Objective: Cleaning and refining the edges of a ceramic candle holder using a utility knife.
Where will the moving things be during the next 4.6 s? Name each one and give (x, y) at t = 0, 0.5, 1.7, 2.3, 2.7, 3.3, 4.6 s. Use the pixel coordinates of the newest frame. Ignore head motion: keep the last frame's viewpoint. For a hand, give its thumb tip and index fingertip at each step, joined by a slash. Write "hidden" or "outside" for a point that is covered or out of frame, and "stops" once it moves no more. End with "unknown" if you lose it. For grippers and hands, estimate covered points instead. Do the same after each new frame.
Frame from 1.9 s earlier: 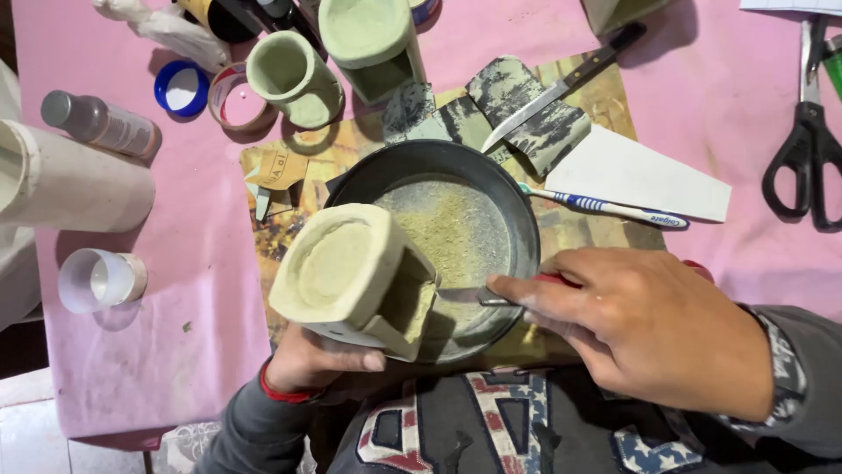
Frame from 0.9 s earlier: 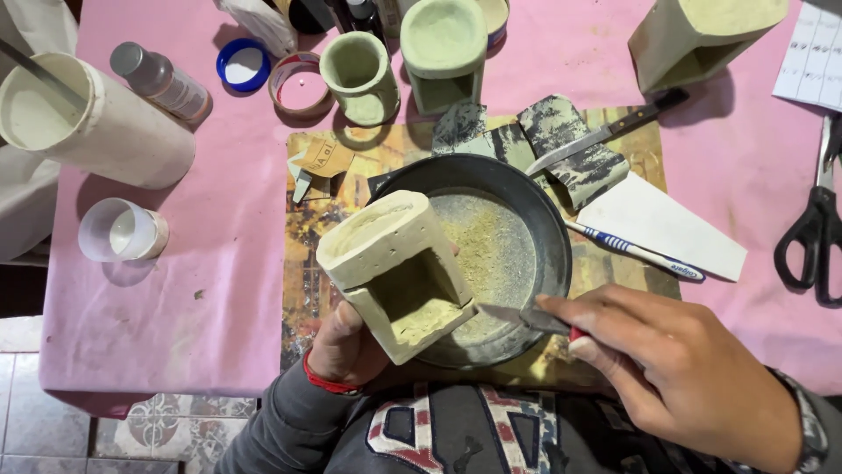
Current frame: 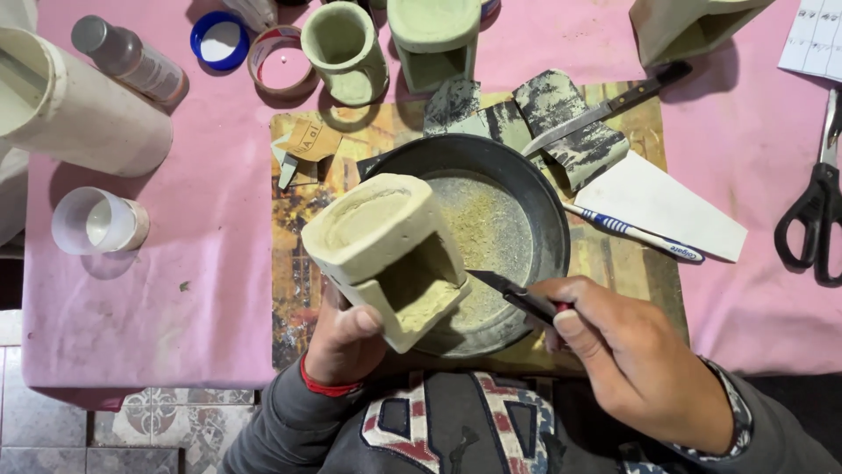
square pale ceramic candle holder: (387, 261) (406, 271) (432, 238) (431, 254) (417, 264) (407, 254) (414, 262)
red and black utility knife: (546, 307) (549, 303) (582, 295) (581, 285) (559, 291) (573, 287) (588, 295)
left hand: (379, 321)/(386, 229) (323, 278)/(425, 228) (360, 223)/(465, 221) (366, 239)/(428, 217) (364, 265)/(400, 232) (382, 274)/(404, 241) (406, 283)/(406, 236)
right hand: (561, 320)/(544, 294) (562, 313)/(540, 288) (588, 305)/(565, 269) (593, 293)/(573, 281) (556, 302)/(553, 282) (515, 307)/(528, 276) (485, 307)/(499, 268)

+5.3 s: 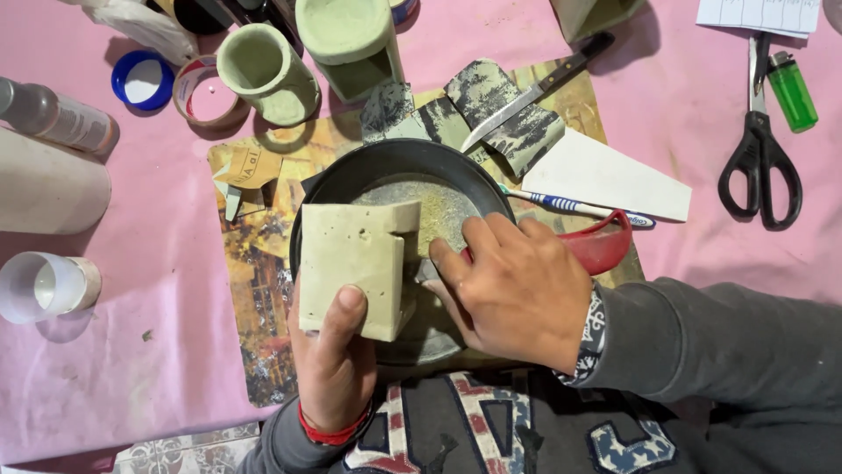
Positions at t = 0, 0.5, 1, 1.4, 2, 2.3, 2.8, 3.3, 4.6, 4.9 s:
red and black utility knife: (526, 258) (530, 245) (527, 244) (522, 255) (525, 240) (527, 248) (526, 238) (528, 256) (518, 278) (519, 275)
right hand: (435, 289)/(443, 248) (439, 267)/(449, 229) (437, 265)/(450, 229) (431, 284)/(439, 247) (446, 263)/(448, 223) (440, 272)/(453, 241) (439, 261)/(449, 221) (440, 278)/(450, 238) (433, 312)/(457, 281) (433, 307)/(450, 271)

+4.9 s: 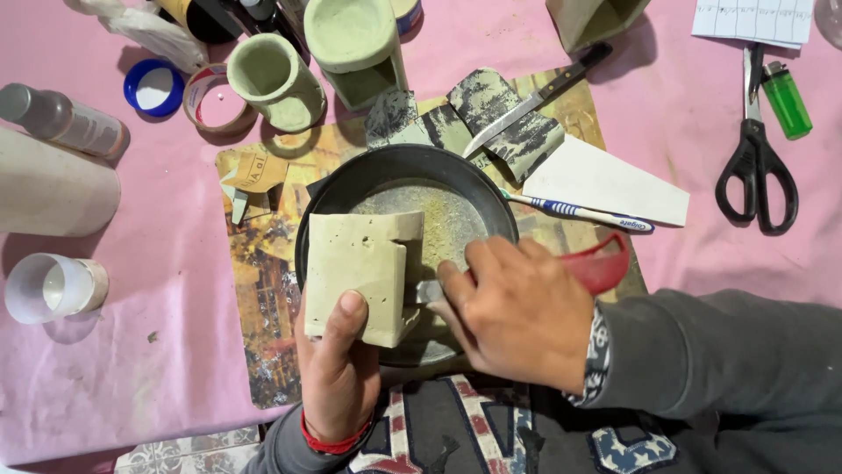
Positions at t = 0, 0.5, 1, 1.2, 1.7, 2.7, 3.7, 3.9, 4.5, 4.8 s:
red and black utility knife: (522, 279) (530, 251) (525, 242) (526, 242) (534, 233) (498, 302) (496, 313) (492, 295) (493, 284) (488, 304)
left hand: (345, 296)/(354, 249) (349, 297)/(357, 249) (345, 292)/(353, 248) (338, 294)/(347, 250) (343, 296)/(348, 249) (333, 289)/(345, 239) (340, 285)/(353, 238) (332, 286)/(343, 241) (328, 278)/(344, 236) (332, 273)/(346, 233)
right hand: (437, 310)/(454, 275) (442, 267)/(460, 236) (438, 257)/(449, 220) (439, 255)/(451, 218) (450, 256)/(466, 219) (432, 291)/(456, 297) (458, 307)/(454, 299) (455, 281)/(452, 274) (468, 271)/(464, 261) (451, 296)/(453, 285)

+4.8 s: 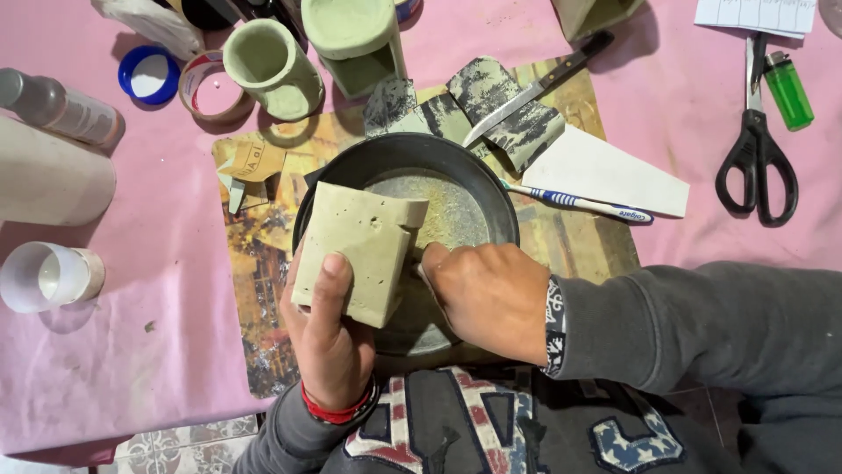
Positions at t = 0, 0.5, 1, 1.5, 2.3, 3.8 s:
red and black utility knife: (484, 292) (485, 278) (489, 290) (485, 297) (486, 297) (504, 326)
right hand: (447, 285)/(450, 274) (455, 266)/(451, 258) (454, 279)/(453, 278) (449, 291)/(438, 279) (449, 295)/(449, 281) (436, 290)/(435, 280)

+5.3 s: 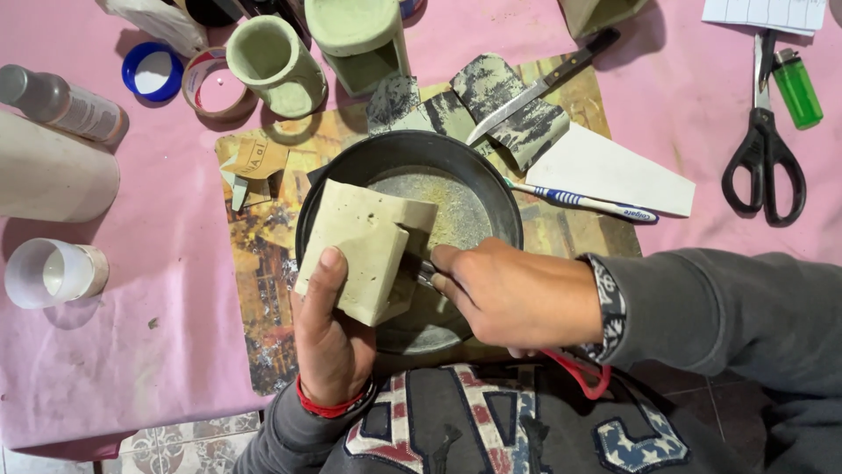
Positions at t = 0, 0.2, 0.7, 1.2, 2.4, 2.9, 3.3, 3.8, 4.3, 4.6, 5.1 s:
red and black utility knife: (510, 324) (501, 327) (505, 329) (509, 330) (507, 323) (506, 328) (514, 349) (505, 343) (503, 336) (506, 338) (493, 336)
right hand: (436, 282)/(448, 293) (426, 296)/(437, 293) (427, 296)/(431, 297) (434, 287)/(433, 290) (429, 284)/(433, 292) (425, 282)/(435, 286) (443, 308)/(443, 302) (433, 304)/(443, 302) (432, 300)/(442, 296) (438, 302)/(440, 299) (418, 303)/(429, 305)

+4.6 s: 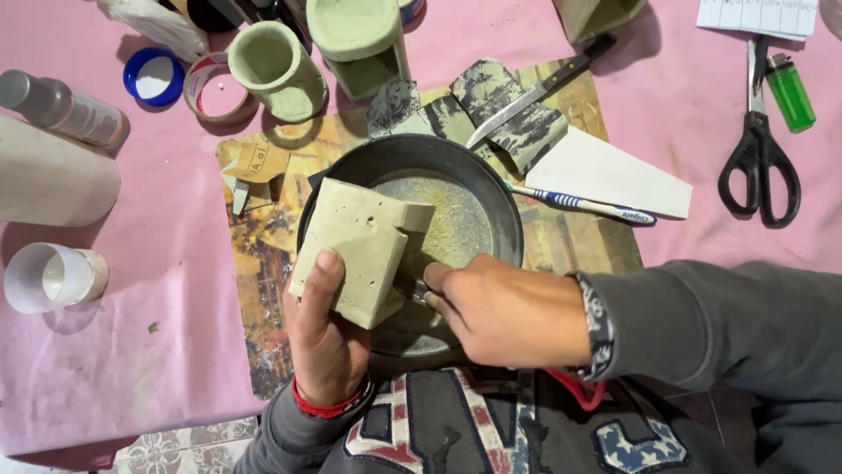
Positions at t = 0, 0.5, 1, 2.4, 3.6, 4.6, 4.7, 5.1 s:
square pale ceramic candle holder: (360, 252) (364, 257) (351, 252) (359, 227) (363, 242) (356, 244) (364, 242) (367, 245)
red and black utility knife: (505, 340) (493, 337) (512, 307) (537, 264) (534, 312) (510, 309) (508, 325) (505, 317)
left hand: (322, 257)/(344, 224) (327, 260)/(350, 226) (311, 259)/(335, 222) (384, 276)/(319, 178) (308, 251)/(346, 222) (331, 258)/(346, 219) (336, 256)/(352, 220) (339, 254)/(353, 218)
right hand: (438, 303)/(440, 301) (418, 304)/(429, 307) (442, 272)/(459, 276) (529, 272)/(523, 253) (526, 336)/(504, 326) (476, 302)/(426, 253) (463, 323)/(411, 270) (456, 304)/(407, 253)

